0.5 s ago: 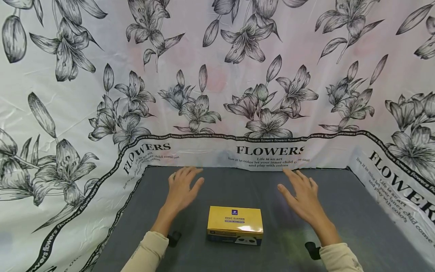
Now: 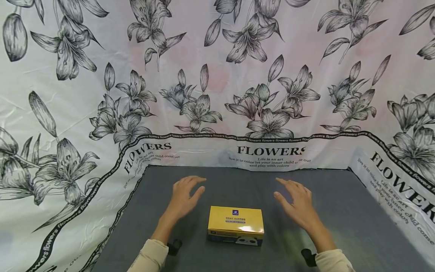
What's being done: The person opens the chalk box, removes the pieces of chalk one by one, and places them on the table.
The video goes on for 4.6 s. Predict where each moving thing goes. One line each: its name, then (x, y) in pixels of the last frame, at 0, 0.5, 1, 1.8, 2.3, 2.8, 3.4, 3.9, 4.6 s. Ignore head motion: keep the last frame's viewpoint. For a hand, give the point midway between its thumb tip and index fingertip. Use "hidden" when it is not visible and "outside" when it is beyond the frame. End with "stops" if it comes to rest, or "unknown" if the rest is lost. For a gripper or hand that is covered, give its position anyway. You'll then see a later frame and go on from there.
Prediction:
left hand: (209, 183) (212, 198) (218, 214) (220, 216) (220, 218) (221, 219) stops
right hand: (278, 186) (270, 195) (254, 209) (245, 219) (241, 222) (239, 221) (239, 221) (238, 220) (241, 213)

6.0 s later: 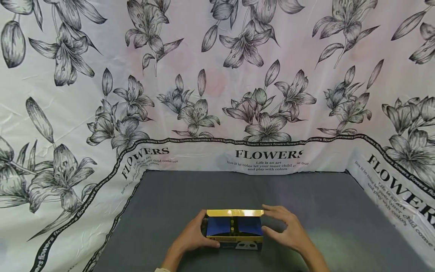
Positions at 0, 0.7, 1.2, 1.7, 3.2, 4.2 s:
right hand: (264, 219) (258, 206) (258, 203) (256, 201) (264, 208) (255, 219)

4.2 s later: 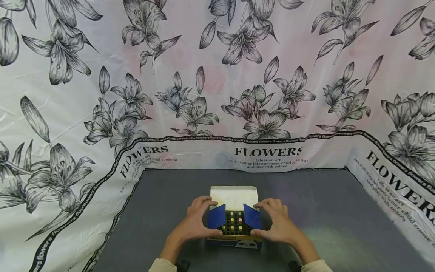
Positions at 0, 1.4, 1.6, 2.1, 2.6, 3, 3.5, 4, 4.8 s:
left hand: (223, 215) (203, 212) (203, 218) (208, 227) (211, 229) (210, 229) (206, 219) (218, 206) (219, 210)
right hand: (255, 217) (271, 213) (272, 218) (268, 225) (265, 225) (264, 224) (270, 221) (267, 215) (251, 216)

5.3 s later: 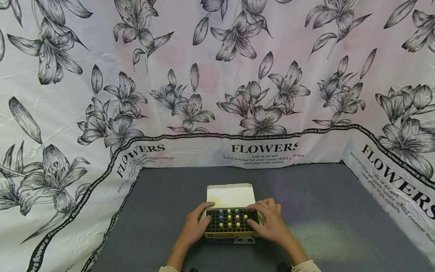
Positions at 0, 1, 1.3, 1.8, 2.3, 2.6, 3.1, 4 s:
yellow chalk stick: (245, 217) (245, 217) (245, 217) (245, 217) (245, 216) (246, 216) (248, 212) (267, 208)
right hand: (249, 213) (248, 214) (249, 214) (248, 215) (248, 215) (248, 212) (251, 205) (271, 197)

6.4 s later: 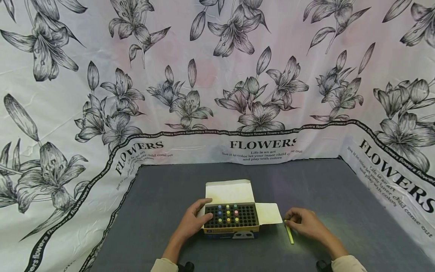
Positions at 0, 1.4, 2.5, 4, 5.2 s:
right hand: (286, 220) (283, 203) (255, 209) (239, 219) (240, 218)

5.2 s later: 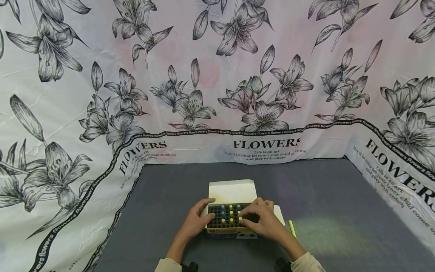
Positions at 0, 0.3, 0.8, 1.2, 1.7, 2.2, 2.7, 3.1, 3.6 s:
pale yellow chalk stick: (240, 219) (240, 218) (241, 216) (245, 214) (256, 216) (275, 217) (295, 219) (302, 224) (302, 230)
right hand: (243, 218) (243, 217) (245, 209) (250, 205) (260, 206) (279, 205) (297, 207) (303, 211) (301, 217)

